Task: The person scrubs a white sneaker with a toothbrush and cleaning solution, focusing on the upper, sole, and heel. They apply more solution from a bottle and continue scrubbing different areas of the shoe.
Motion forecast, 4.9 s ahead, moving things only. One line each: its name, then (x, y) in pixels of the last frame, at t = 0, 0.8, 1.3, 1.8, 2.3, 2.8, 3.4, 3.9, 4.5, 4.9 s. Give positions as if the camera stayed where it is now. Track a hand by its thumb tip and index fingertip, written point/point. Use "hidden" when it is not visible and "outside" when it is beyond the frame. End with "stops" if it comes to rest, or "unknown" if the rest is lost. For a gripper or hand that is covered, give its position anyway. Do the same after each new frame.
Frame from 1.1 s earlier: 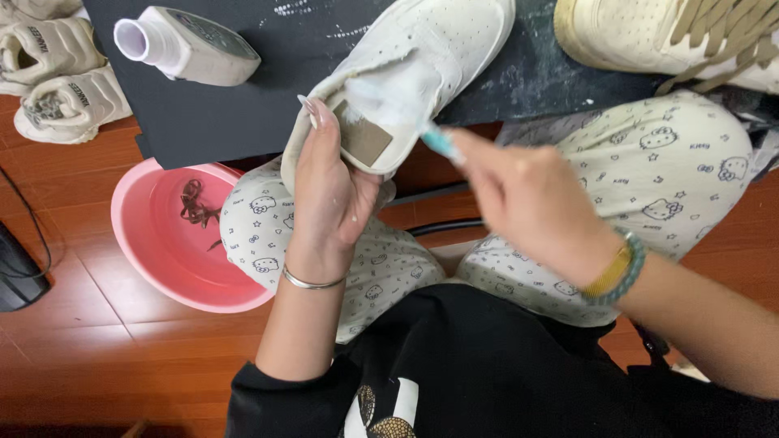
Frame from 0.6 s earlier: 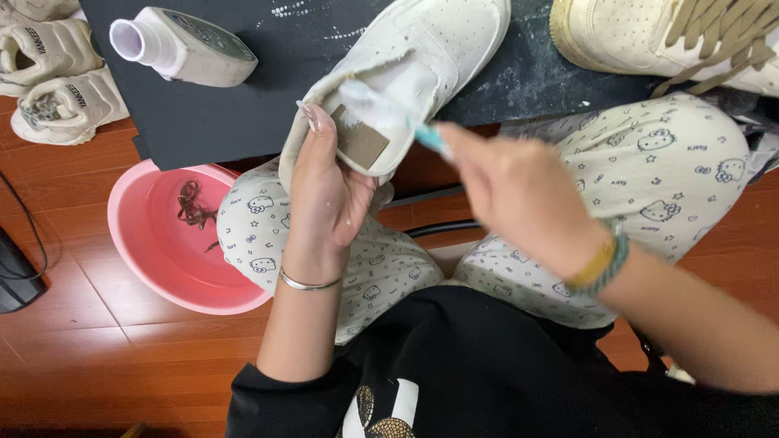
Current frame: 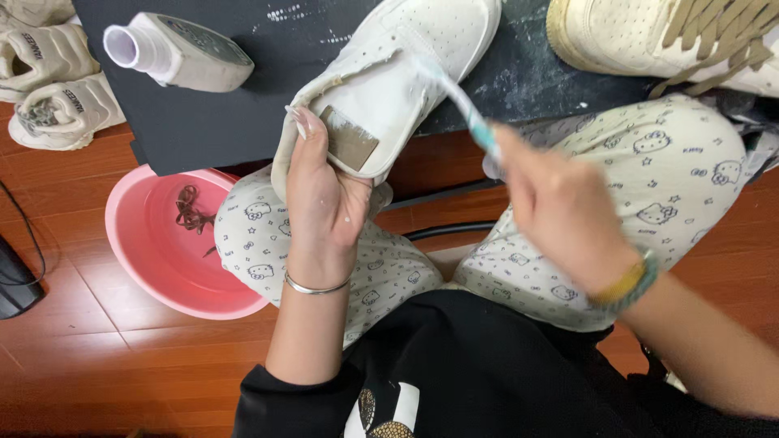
white sneaker without laces: (389, 83) (386, 83) (381, 76) (379, 78) (377, 75) (340, 53) (340, 53) outside outside outside
white and teal toothbrush: (472, 119) (415, 180) (411, 193) (456, 128) (469, 130) (611, 73) outside outside outside outside
left hand: (301, 110)/(326, 86) (299, 112)/(324, 90) (294, 112)/(314, 89) (299, 120)/(321, 94) (290, 112)/(312, 86) outside (275, 181)/(290, 162) (344, 88)/(355, 75) (344, 54)/(350, 41) (306, 29)/outside
right hand: (496, 160)/(484, 137) (445, 219)/(431, 189) (446, 222)/(435, 197) (485, 171)/(473, 136) (509, 178)/(489, 145) (609, 143)/(598, 107) outside outside outside outside

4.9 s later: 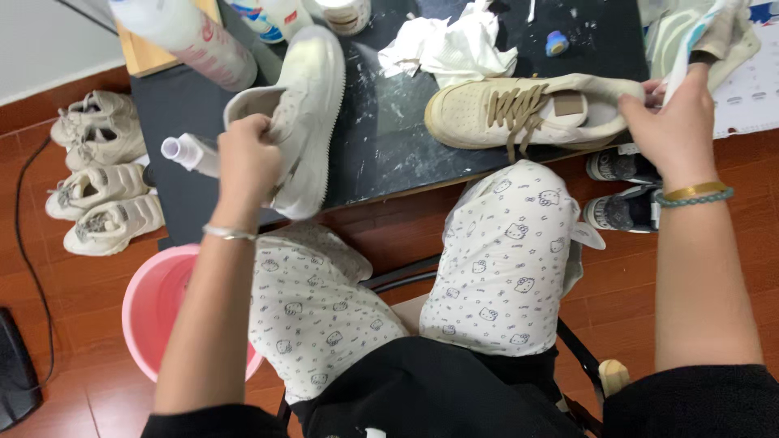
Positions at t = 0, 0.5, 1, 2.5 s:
white sneaker without laces: (298, 119) (429, 77) outside (483, 31)
white and teal toothbrush: (684, 55) (672, 43) (690, 43) (525, 78)
cream sneaker with brown laces: (538, 112) (537, 106) (538, 120) (450, 132)
left hand: (265, 138)/(276, 124) (390, 44)/(407, 45) outside (454, 158)/(448, 196)
right hand: (629, 100)/(667, 87) (626, 92)/(674, 64) (623, 101)/(663, 79) (502, 131)/(519, 122)

